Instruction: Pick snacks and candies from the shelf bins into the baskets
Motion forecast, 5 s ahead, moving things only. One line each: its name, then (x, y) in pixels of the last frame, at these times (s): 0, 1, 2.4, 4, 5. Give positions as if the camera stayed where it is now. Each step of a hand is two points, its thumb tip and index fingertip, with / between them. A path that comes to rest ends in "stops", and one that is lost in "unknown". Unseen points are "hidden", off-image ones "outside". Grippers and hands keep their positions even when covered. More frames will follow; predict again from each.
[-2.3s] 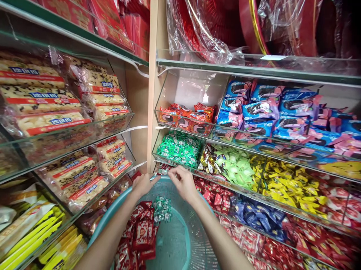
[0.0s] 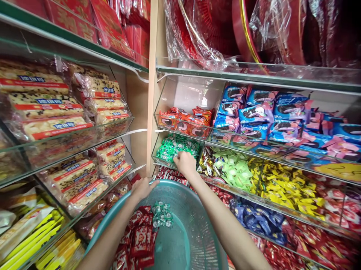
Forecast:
green wrapped candy: (175, 156) (165, 210) hidden hidden hidden
green wrapped candy: hidden hidden (176, 159) (160, 181) (169, 205)
right hand: (177, 157)/(178, 159) (170, 214)/(171, 217) (179, 162)/(176, 157) (167, 181)/(165, 185) (171, 201)/(171, 205)

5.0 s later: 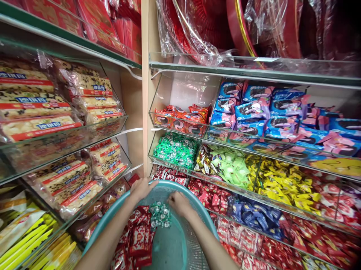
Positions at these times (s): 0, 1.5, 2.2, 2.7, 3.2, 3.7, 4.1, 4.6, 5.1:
green wrapped candy: hidden (164, 164) (169, 203) hidden hidden hidden hidden hidden hidden
green wrapped candy: hidden hidden hidden hidden hidden (181, 148) (170, 156) (163, 206) hidden
right hand: (169, 201)/(169, 204) (168, 162)/(168, 164) (175, 199)/(173, 199) (166, 202)/(164, 202) (179, 156)/(177, 155) (180, 154)/(178, 156) (171, 154)/(170, 155) (165, 206)/(163, 207) (173, 201)/(170, 199)

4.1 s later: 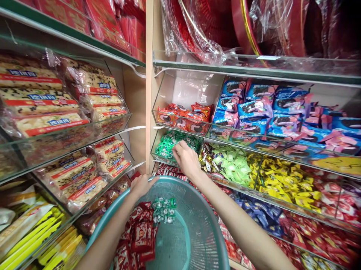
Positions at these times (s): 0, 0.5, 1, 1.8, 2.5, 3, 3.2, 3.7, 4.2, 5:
green wrapped candy: (172, 153) (165, 202) hidden hidden hidden hidden hidden hidden hidden hidden
right hand: (174, 152)/(172, 153) (167, 202)/(165, 203) (174, 197)/(171, 196) (176, 201)/(171, 198) (178, 202)/(174, 199) (181, 213)/(176, 209) (183, 238)/(178, 233) (166, 188)/(165, 185) (169, 150)/(169, 150) (170, 146)/(169, 148)

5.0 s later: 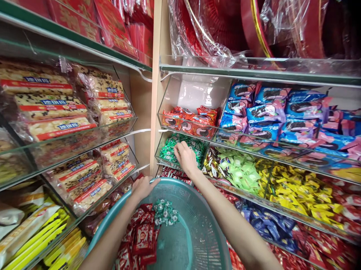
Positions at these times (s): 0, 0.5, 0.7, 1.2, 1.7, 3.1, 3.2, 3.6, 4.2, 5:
teal plastic basket: (162, 235) (163, 238) (163, 239) (163, 237) (164, 233) (165, 243) (164, 243) (163, 244) (162, 247) (161, 242)
green wrapped candy: (174, 151) (170, 206) hidden hidden hidden hidden hidden hidden hidden hidden
green wrapped candy: hidden hidden hidden hidden hidden (177, 163) (168, 173) (168, 209) (172, 213) hidden
right hand: (175, 150)/(174, 151) (173, 206)/(173, 207) (179, 213)/(179, 215) (182, 210)/(179, 211) (176, 178)/(177, 178) (177, 168)/(180, 165) (170, 179)/(173, 177) (172, 206)/(175, 213) (175, 209)/(176, 215) (179, 152)/(178, 151)

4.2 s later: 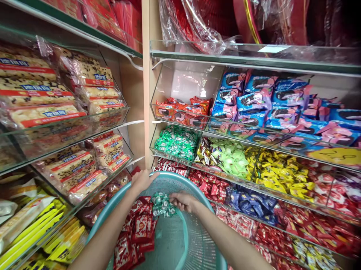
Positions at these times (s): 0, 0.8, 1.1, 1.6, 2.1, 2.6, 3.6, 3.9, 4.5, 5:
teal plastic basket: (159, 229) (157, 225) (156, 222) (156, 220) (157, 224) (157, 227) (158, 220) (158, 220) (158, 222) (158, 223)
green wrapped candy: hidden hidden hidden (172, 141) (156, 174) (171, 197) hidden hidden hidden hidden
green wrapped candy: hidden hidden hidden hidden hidden hidden hidden hidden (183, 137) (163, 186)
right hand: (170, 196)/(172, 201) (173, 142)/(172, 142) (169, 143)/(172, 140) (173, 140)/(174, 142) (163, 176)/(163, 181) (179, 201)/(176, 202) (182, 152)/(179, 151) (186, 142)/(183, 144) (186, 140)/(184, 141) (169, 184)/(165, 185)

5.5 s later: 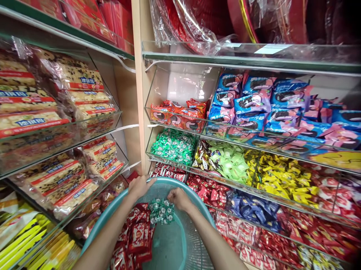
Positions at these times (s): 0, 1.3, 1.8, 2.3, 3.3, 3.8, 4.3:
green wrapped candy: hidden hidden hidden (171, 153) (169, 200) hidden hidden
right hand: (173, 200)/(167, 201) (185, 153)/(184, 155) (185, 151)/(184, 154) (172, 151)/(172, 155) (169, 195)/(167, 197) (167, 187)/(165, 189) (179, 149)/(179, 151)

